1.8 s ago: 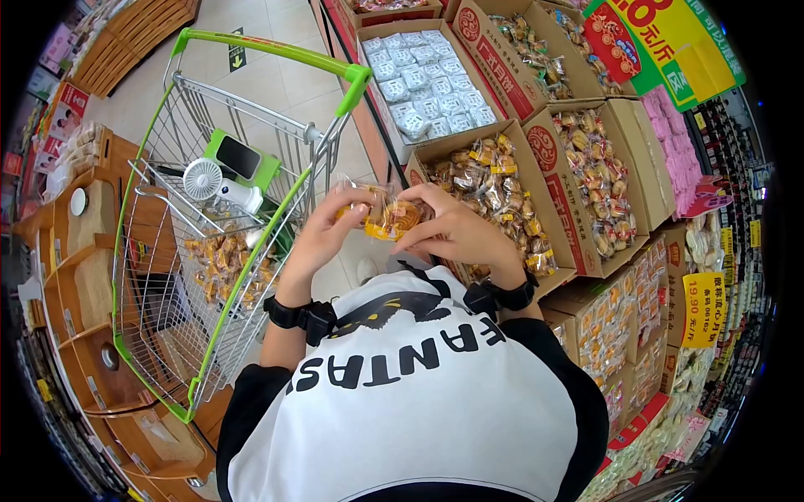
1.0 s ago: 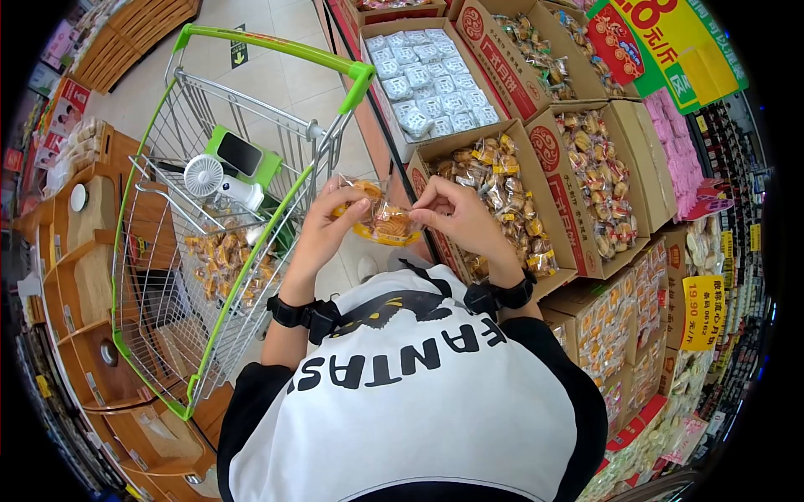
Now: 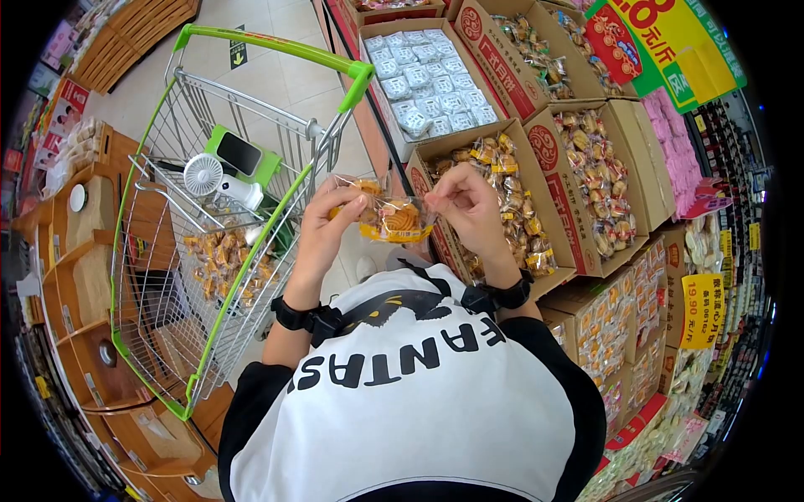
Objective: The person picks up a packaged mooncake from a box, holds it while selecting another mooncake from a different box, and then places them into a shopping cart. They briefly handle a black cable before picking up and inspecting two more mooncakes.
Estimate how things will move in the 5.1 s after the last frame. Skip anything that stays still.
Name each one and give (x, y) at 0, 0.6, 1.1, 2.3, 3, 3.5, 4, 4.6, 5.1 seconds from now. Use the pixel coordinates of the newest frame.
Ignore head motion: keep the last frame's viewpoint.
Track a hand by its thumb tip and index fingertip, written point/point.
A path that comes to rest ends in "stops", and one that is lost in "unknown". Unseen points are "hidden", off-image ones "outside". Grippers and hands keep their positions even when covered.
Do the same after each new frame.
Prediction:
mooncake in clear and yellow wrapper: (357, 193) (351, 186) (347, 182) (255, 259) (197, 314) (180, 287) hidden hidden hidden
mooncake in clear and yellow wrapper: (398, 218) (389, 204) (407, 186) (277, 241) (206, 298) (177, 285) hidden hidden hidden
black cable: hidden hidden hidden hidden hidden (338, 288) (338, 288) (510, 276) (544, 175)
left hand: (363, 199)/(369, 199) (352, 190)/(359, 187) (348, 189)/(338, 149) (272, 262)/(234, 222) (203, 308)/(188, 298) (177, 285)/(173, 281) (365, 269)/(377, 234) (453, 295)/(475, 283) (460, 174)/(473, 170)
right hand: (430, 195)/(441, 189) (402, 210)/(409, 177) (416, 199)/(425, 168) (289, 250)/(286, 220) (210, 296)/(205, 275) (187, 278)/(179, 264) (211, 73)/(212, 74) unknown

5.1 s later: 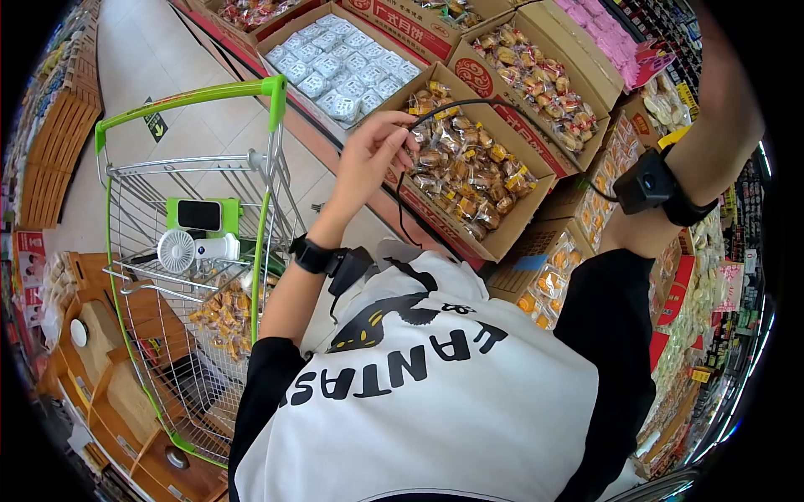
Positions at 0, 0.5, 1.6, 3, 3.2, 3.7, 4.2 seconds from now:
black cable: (484, 102) (480, 172) (452, 164) (559, 288) (563, 300) (559, 268) (557, 268)
left hand: (405, 136)/(416, 127) (395, 159)/(406, 154) (390, 181)/(390, 175) (382, 204)/(390, 200) (381, 203)/(390, 198) (351, 201)/(356, 193) (370, 194)/(377, 187)

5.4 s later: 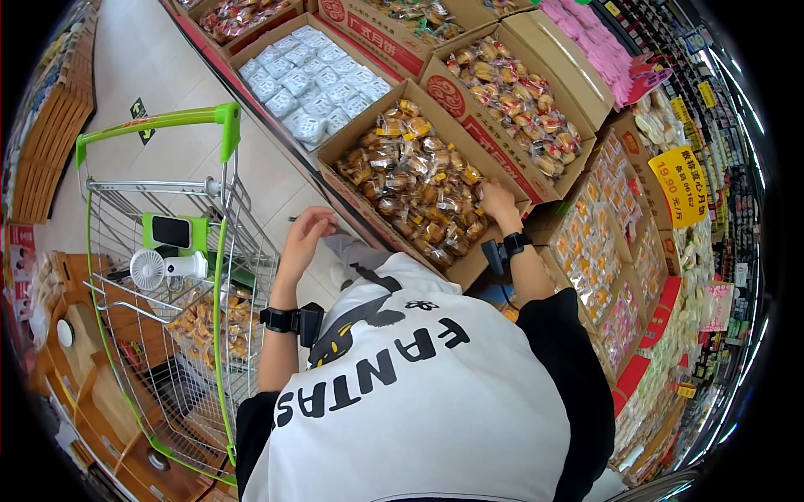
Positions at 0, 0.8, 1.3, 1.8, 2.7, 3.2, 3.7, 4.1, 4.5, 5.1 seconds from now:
mooncake in clear and yellow wrapper: (479, 191) (484, 187) (368, 186) (309, 226) (295, 224) (304, 221) stops
left hand: (325, 218)/(333, 210) (322, 218)/(331, 212) (310, 214)/(314, 197) (305, 245)/(294, 215) (272, 225)/(277, 231) (278, 222)/(282, 232) (281, 212)/(287, 221) stops
right hand: (484, 198)/(483, 185) (479, 190)/(486, 178) (372, 194)/(369, 154) (300, 211)/(294, 196) (307, 198)/(299, 193) (322, 195)/(329, 200) (418, 142)/(417, 160) (401, 181)/(399, 181) (392, 205)/(388, 197) (386, 196)/(381, 185)

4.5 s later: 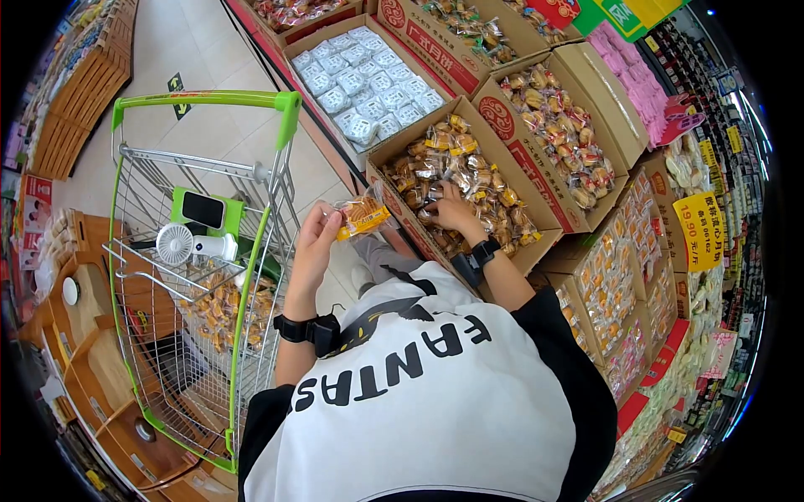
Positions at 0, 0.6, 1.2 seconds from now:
right hand: (432, 217)/(428, 207) (429, 207)/(424, 195) (449, 179)/(437, 170)

